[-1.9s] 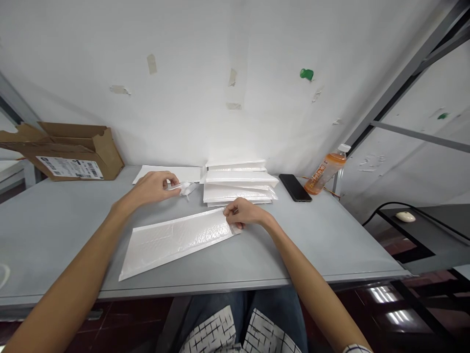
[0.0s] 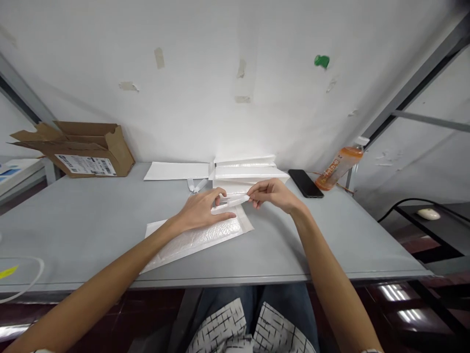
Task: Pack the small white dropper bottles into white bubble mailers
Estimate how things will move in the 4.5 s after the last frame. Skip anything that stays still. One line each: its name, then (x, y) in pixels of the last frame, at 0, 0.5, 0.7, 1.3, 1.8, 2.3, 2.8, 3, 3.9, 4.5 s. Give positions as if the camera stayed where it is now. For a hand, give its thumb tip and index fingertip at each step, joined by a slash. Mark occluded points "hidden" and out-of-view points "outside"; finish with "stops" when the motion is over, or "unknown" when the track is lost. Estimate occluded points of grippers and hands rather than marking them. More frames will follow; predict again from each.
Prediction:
white bubble mailer: (197, 238) (194, 235) (193, 235) (196, 232) (195, 229) (196, 228) (195, 226) (195, 223) stops
small white dropper bottle: (234, 200) (245, 214) (240, 214) hidden hidden hidden hidden hidden hidden hidden
left hand: (232, 217)/(223, 201) (228, 239)/(225, 214) (229, 237)/(228, 209) (229, 235)/(229, 205) (228, 236)/(232, 203) (228, 234)/(230, 202) (227, 231)/(229, 201) (226, 229)/(229, 200) (228, 226)/(232, 207) (230, 231)/(234, 205)
right hand: (246, 199)/(245, 199) (253, 210)/(252, 209) (246, 215)/(243, 214) (237, 217)/(236, 218) (233, 206)/(228, 208) (236, 206)/(233, 210) (241, 218)/(236, 220) (240, 221)/(236, 222) (238, 222)/(232, 222) (238, 229)/(221, 220)

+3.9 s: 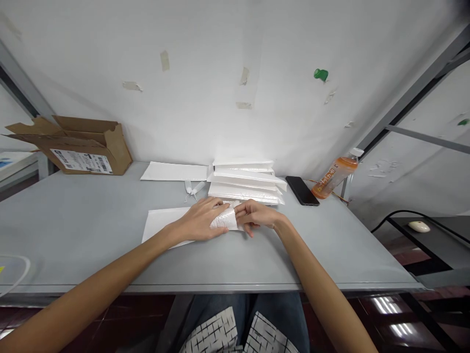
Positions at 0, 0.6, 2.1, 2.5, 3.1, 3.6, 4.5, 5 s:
white bubble mailer: (193, 225) (191, 223) (189, 220) (188, 219) (189, 215) (185, 215) (187, 210) (188, 202)
left hand: (226, 228)/(231, 209) (228, 233)/(232, 207) (225, 226)/(229, 203) (224, 226)/(228, 203) (227, 221)/(229, 196) (218, 206)/(228, 195) (222, 197)/(218, 186) (216, 209)/(215, 195)
right hand: (236, 224)/(230, 225) (236, 232)/(219, 222) (232, 236)/(213, 215) (234, 234)/(216, 217) (233, 203)/(242, 213) (229, 212)/(240, 220) (221, 208)/(236, 216) (231, 207)/(234, 213)

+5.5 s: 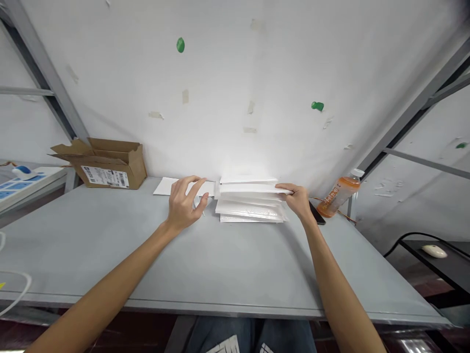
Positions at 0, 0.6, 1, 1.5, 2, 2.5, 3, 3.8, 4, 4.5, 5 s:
white bubble mailer: (184, 187) (184, 187) (184, 187) (184, 189) (173, 192) (165, 194) (161, 204) (166, 204) (165, 213) (187, 233) (211, 238)
small white dropper bottle: (199, 202) (199, 202) (199, 202) (199, 202) (190, 204) (185, 211) (191, 232) (246, 235) (247, 233) (249, 230) (256, 226)
small white dropper bottle: (209, 202) (209, 202) (209, 202) (209, 202) (204, 208) (200, 213) (196, 218) (240, 224) (240, 224) (242, 221) hidden
left hand: (206, 191)/(208, 178) (215, 199)/(213, 177) (183, 193)/(188, 185) (180, 195)/(179, 194) (177, 192)/(174, 193) (179, 195)/(170, 196) (179, 199)/(173, 194) (191, 208)/(183, 202) (192, 206)/(183, 204) (210, 220)/(210, 221) (226, 217)/(228, 221)
right hand: (282, 191)/(276, 186) (275, 196)/(269, 184) (273, 189)/(277, 179) (294, 183)/(292, 178) (187, 208)/(196, 201) (188, 212)/(191, 213) (192, 236)/(195, 234) (244, 239)/(244, 239) (246, 238)/(244, 236) (249, 234)/(247, 233) (253, 229)/(254, 230)

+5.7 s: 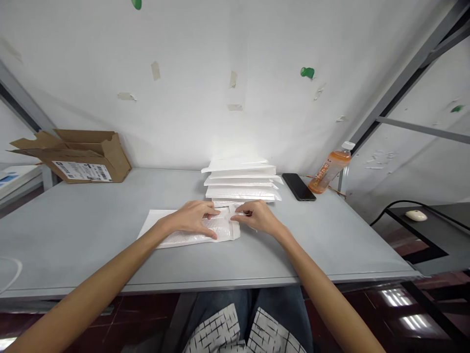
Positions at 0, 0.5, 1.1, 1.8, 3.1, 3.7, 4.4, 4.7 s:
small white dropper bottle: hidden hidden hidden hidden (246, 213) (230, 223) hidden hidden
left hand: (219, 238)/(211, 225) (214, 228)/(218, 222) (214, 222)/(214, 218) (214, 229)/(217, 221) stops
right hand: (231, 216)/(239, 221) (239, 216)/(234, 221) (243, 218)/(237, 219) (227, 223)/(226, 226) (257, 215)/(258, 219) (234, 223)/(233, 229) (236, 224)/(234, 228) (234, 228)/(231, 231)

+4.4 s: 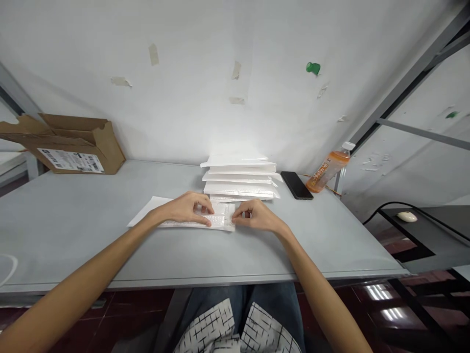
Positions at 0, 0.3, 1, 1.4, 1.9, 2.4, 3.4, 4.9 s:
white bubble mailer: (184, 215) (183, 215) (182, 215) (183, 215) (183, 216) (185, 216) (194, 208) (209, 220)
left hand: (212, 226)/(213, 218) (212, 227)/(213, 217) (213, 226)/(213, 219) (212, 227)/(214, 215) (182, 223)/(188, 203) (185, 222)/(188, 204) (197, 214)/(202, 193) (218, 197)/(220, 193)
right hand: (234, 221)/(232, 224) (232, 224)/(229, 227) (225, 222)/(220, 224) (225, 221)/(225, 221) (224, 223)/(232, 223) (226, 221)/(234, 219) (238, 192)/(236, 209) (245, 192)/(239, 185)

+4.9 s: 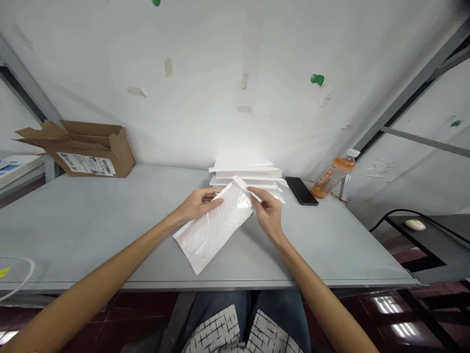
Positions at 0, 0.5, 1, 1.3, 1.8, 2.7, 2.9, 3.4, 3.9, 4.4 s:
white bubble mailer: (216, 224) (196, 247) (221, 177) (245, 158) (248, 153) (242, 160) stops
left hand: (226, 201)/(227, 197) (223, 193)/(227, 191) (201, 184)/(203, 192) (195, 171)/(198, 178) (191, 162)/(197, 160) (237, 195)/(237, 179) (238, 190)/(241, 179) (231, 184)/(229, 169) (193, 171)/(194, 184) (190, 190)/(187, 203)
right hand: (252, 197)/(246, 190) (236, 209)/(231, 196) (263, 169)/(266, 169) (272, 148)/(278, 149) (278, 151)/(281, 148) (272, 162)/(267, 160) (273, 160)/(269, 160) (276, 156)/(272, 153) (292, 180)/(286, 186) (288, 197)/(287, 208)

